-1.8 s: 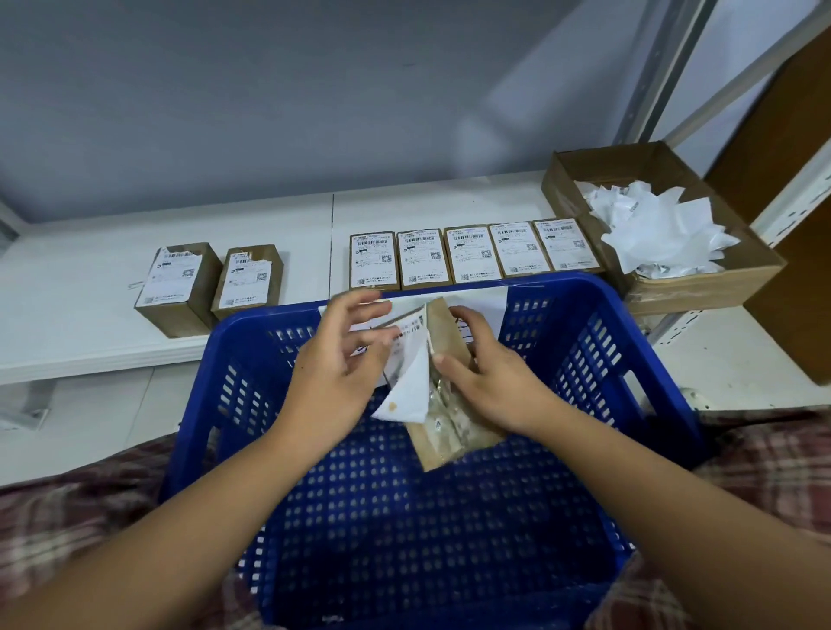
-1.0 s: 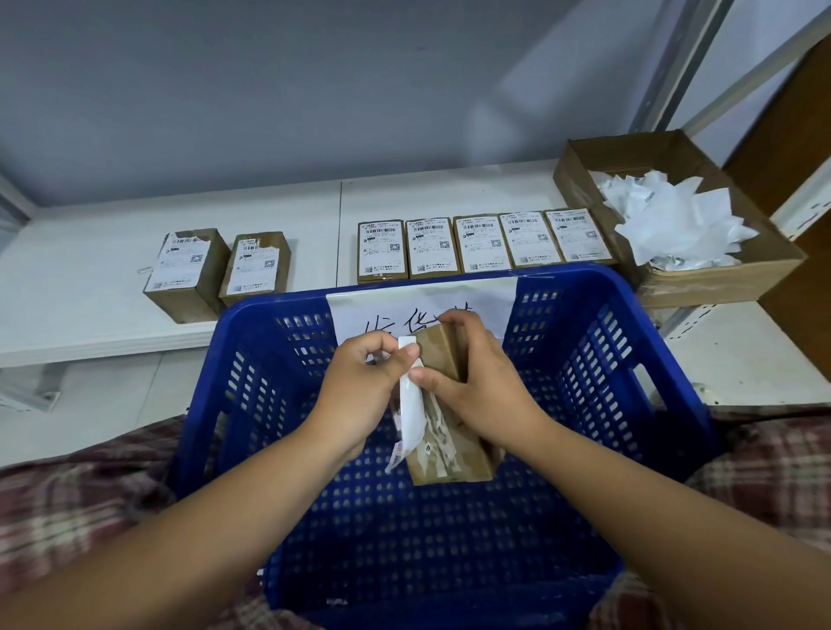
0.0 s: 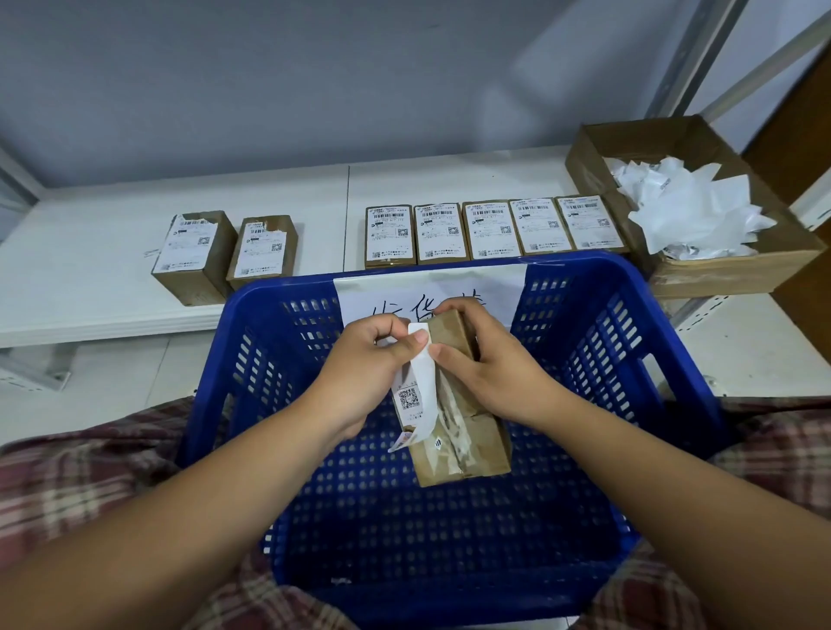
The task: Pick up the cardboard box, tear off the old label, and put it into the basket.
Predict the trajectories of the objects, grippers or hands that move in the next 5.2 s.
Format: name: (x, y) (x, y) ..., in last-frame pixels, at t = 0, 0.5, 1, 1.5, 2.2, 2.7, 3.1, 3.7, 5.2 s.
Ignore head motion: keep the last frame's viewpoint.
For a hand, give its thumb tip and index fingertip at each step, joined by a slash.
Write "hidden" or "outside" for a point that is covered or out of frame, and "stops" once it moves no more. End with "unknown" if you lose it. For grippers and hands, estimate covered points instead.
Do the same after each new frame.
taped brown cardboard box: (456, 405) (446, 398) (460, 375) (445, 352) (452, 349) (457, 345) (459, 339) (462, 349) (463, 386)
old torn white label: (414, 387) (403, 385) (430, 340) (415, 324) (409, 313) (405, 306) (406, 305) (423, 321) (411, 352)
left hand: (426, 329)/(420, 351) (419, 320)/(412, 342) (464, 379)/(446, 364) (429, 349)/(419, 345) (408, 335)/(406, 332) (395, 319)/(403, 314) (399, 322)/(404, 306) (326, 271)/(338, 260) (422, 339)/(422, 350)
right hand: (423, 343)/(427, 313) (423, 353)/(429, 300) (433, 357)/(473, 279) (422, 374)/(458, 299) (437, 368)/(462, 298) (444, 366)/(462, 291) (444, 362)/(469, 279) (446, 370)/(484, 286) (436, 364)/(456, 309)

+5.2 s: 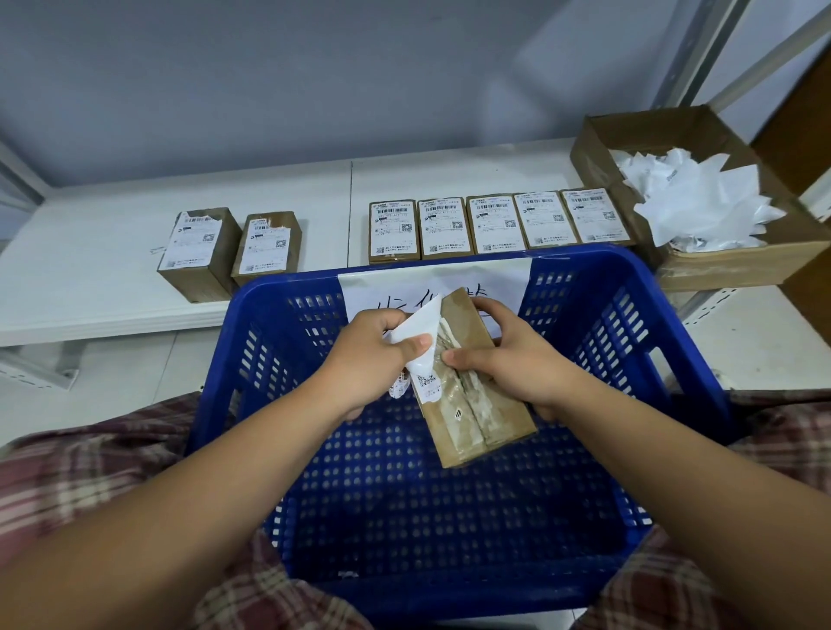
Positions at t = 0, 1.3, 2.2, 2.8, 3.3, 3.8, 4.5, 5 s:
taped brown cardboard box: (469, 379) (490, 371) (512, 337) (494, 328) (487, 321) (471, 338) (469, 337) (467, 330)
old torn white label: (417, 346) (402, 328) (393, 296) (368, 356) hidden hidden hidden hidden
left hand: (427, 332)/(427, 344) (407, 318)/(414, 319) (386, 288)/(409, 271) (398, 276)/(412, 308) (462, 335)/(444, 284) (424, 293)/(419, 257) (431, 285)/(417, 286) (423, 282)/(416, 254)
right hand: (442, 358)/(461, 303) (459, 350)/(466, 286) (491, 321)/(482, 253) (482, 302)/(490, 261) (483, 289)/(519, 250) (463, 305)/(489, 250) (465, 306)/(506, 244) (463, 297)/(505, 236)

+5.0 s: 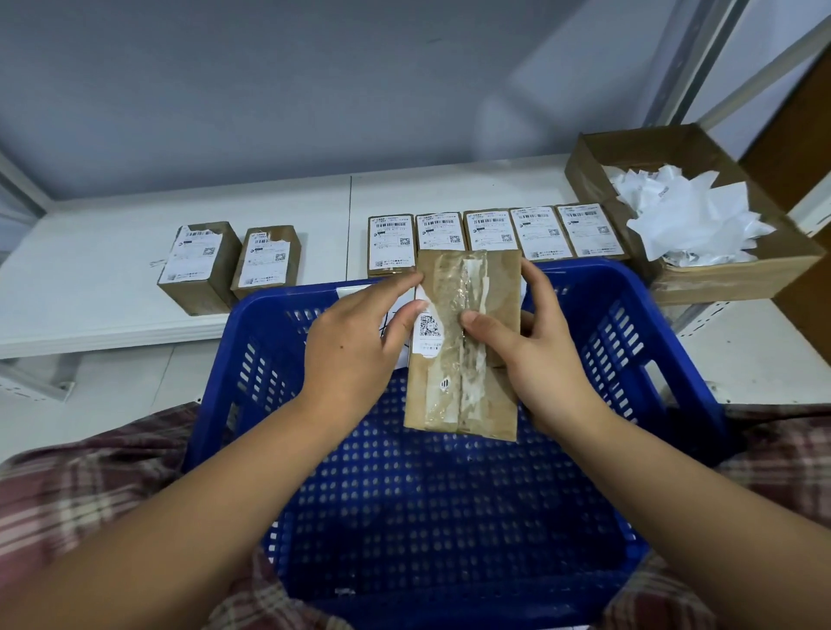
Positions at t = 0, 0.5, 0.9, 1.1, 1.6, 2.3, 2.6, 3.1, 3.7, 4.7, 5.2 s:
taped brown cardboard box: (465, 346) (458, 351) (467, 345) (476, 339) (465, 348) (489, 332) (485, 340) (475, 360) (471, 369) (448, 385) (458, 334)
old torn white label: hidden hidden hidden hidden hidden (436, 331) (389, 342) (398, 364) (369, 361) (397, 373) (380, 394)
left hand: (421, 298)/(414, 271) (406, 293)/(404, 297) (415, 299)/(413, 307) (418, 309)/(418, 304) (419, 309)/(413, 315) (464, 348)/(428, 329) (401, 308)/(393, 298) (413, 345)/(405, 323) (378, 294)/(385, 320) (408, 345)/(395, 349) (409, 324)/(414, 331)
right hand: (460, 313)/(501, 253) (449, 324)/(494, 257) (461, 315)/(504, 259) (469, 308)/(516, 255) (458, 320)/(500, 259) (482, 302)/(524, 262) (482, 308)/(524, 268) (470, 333)/(495, 296) (481, 309)/(484, 300) (447, 377)/(469, 332) (480, 325)/(473, 314)

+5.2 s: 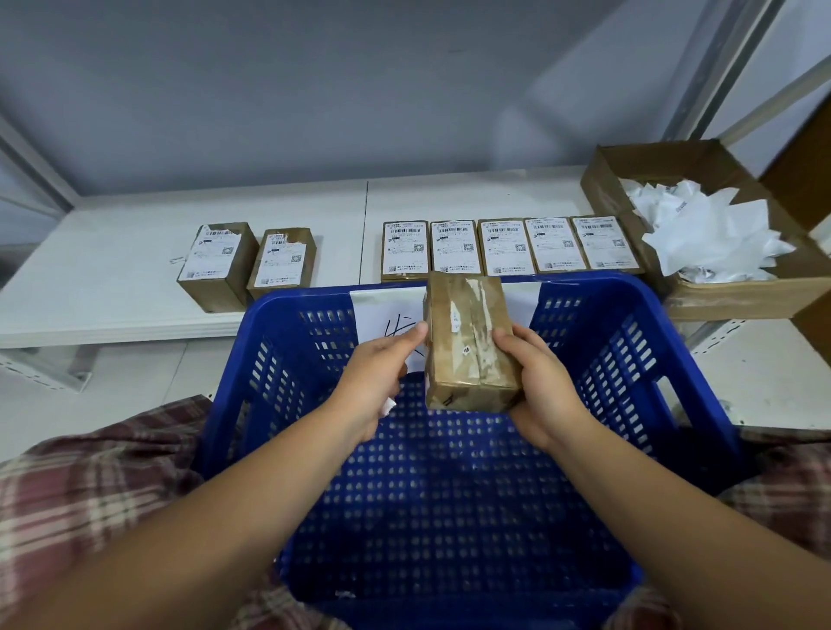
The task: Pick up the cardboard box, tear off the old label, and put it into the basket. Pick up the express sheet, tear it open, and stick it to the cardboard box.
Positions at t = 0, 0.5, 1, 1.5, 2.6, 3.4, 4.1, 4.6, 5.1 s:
taped brown cardboard box: (469, 342) (453, 257) (400, 233) (411, 235) stops
old torn white label: (390, 397) (391, 292) (353, 277) (378, 278) (676, 235) hidden hidden hidden hidden
left hand: (421, 329)/(425, 337) (399, 293)/(384, 265) (342, 243)/(358, 257) (348, 239)/(387, 266) (570, 245)/(580, 242) (576, 272)/(590, 277) (568, 282)/(586, 286) (552, 250)/(573, 250) (459, 47)/(475, 26)
right hand: (491, 333)/(484, 322) (477, 247)/(483, 246) (422, 218)/(428, 222) (417, 226)/(441, 220) (710, 230)/(701, 215) (687, 259)/(686, 267) (706, 255)/(704, 235) (640, 209)/(634, 193) (562, 16)/outside

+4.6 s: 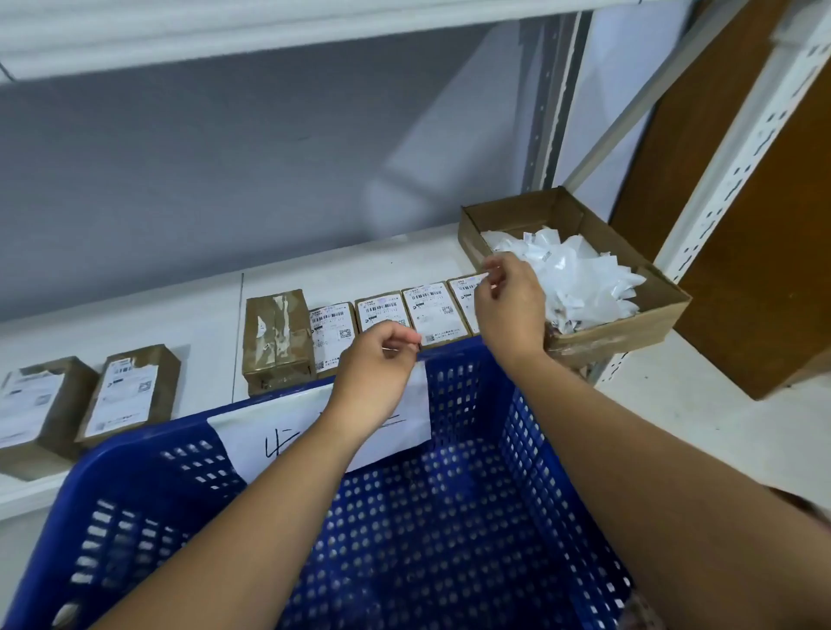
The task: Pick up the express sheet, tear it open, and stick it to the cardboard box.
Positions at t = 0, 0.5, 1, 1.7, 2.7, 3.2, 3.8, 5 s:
new printed express label: hidden outside outside outside (122, 152) (279, 414) (307, 481) (312, 477)
left hand: (407, 341)/(425, 339) (162, 180)/(178, 156) outside outside (9, 211)/outside (236, 474)/(252, 450) (331, 536)/(321, 525) (319, 523)/(324, 492)
right hand: (488, 278)/(480, 263) (280, 134)/(251, 97) outside outside (201, 235)/(196, 202) (334, 449)/(313, 463) (325, 527)/(321, 534) (323, 528)/(303, 511)

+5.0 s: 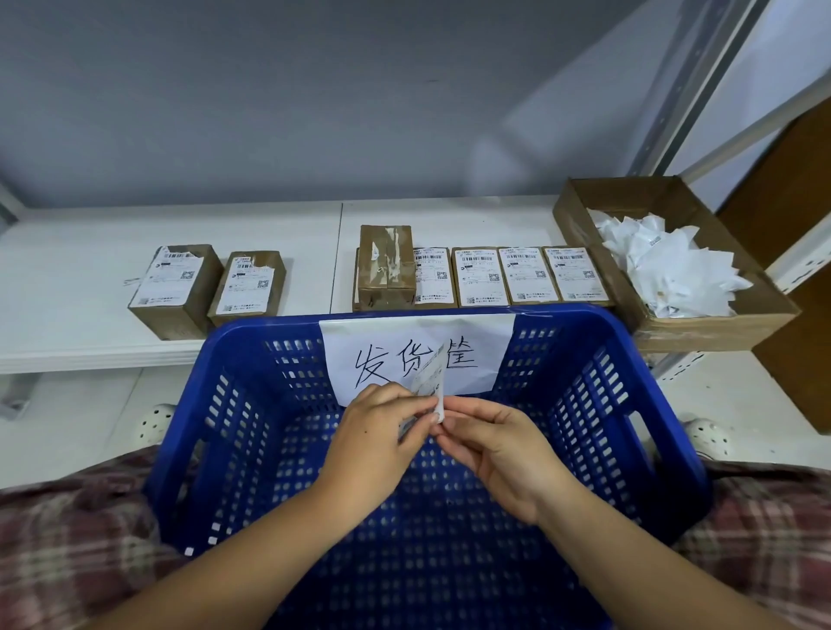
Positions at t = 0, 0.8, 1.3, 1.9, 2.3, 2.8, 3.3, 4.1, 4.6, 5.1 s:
new printed express label: (427, 383) (438, 420) (451, 414) (410, 391) (382, 365) (394, 311) (502, 266) (519, 289) (477, 243) (468, 218)
white label backing paper: hidden hidden hidden (438, 409) (473, 383) (605, 301) (668, 271) (668, 273) hidden hidden
left hand: (434, 418)/(440, 396) (439, 426)/(445, 406) (441, 428)/(445, 411) (371, 376)/(393, 383) (321, 330)/(343, 334) (345, 328)/(359, 329) (444, 279)/(453, 276) (461, 299)/(473, 297) (451, 271)/(454, 257) (421, 296)/(414, 265)
right hand: (441, 421)/(427, 404) (438, 423)/(443, 405) (438, 429)/(449, 416) (471, 413)/(450, 415) (513, 385)/(503, 381) (628, 307)/(612, 286) (630, 298)/(647, 292) (631, 275)/(665, 264) (508, 215)/(502, 246) (475, 247)/(481, 239)

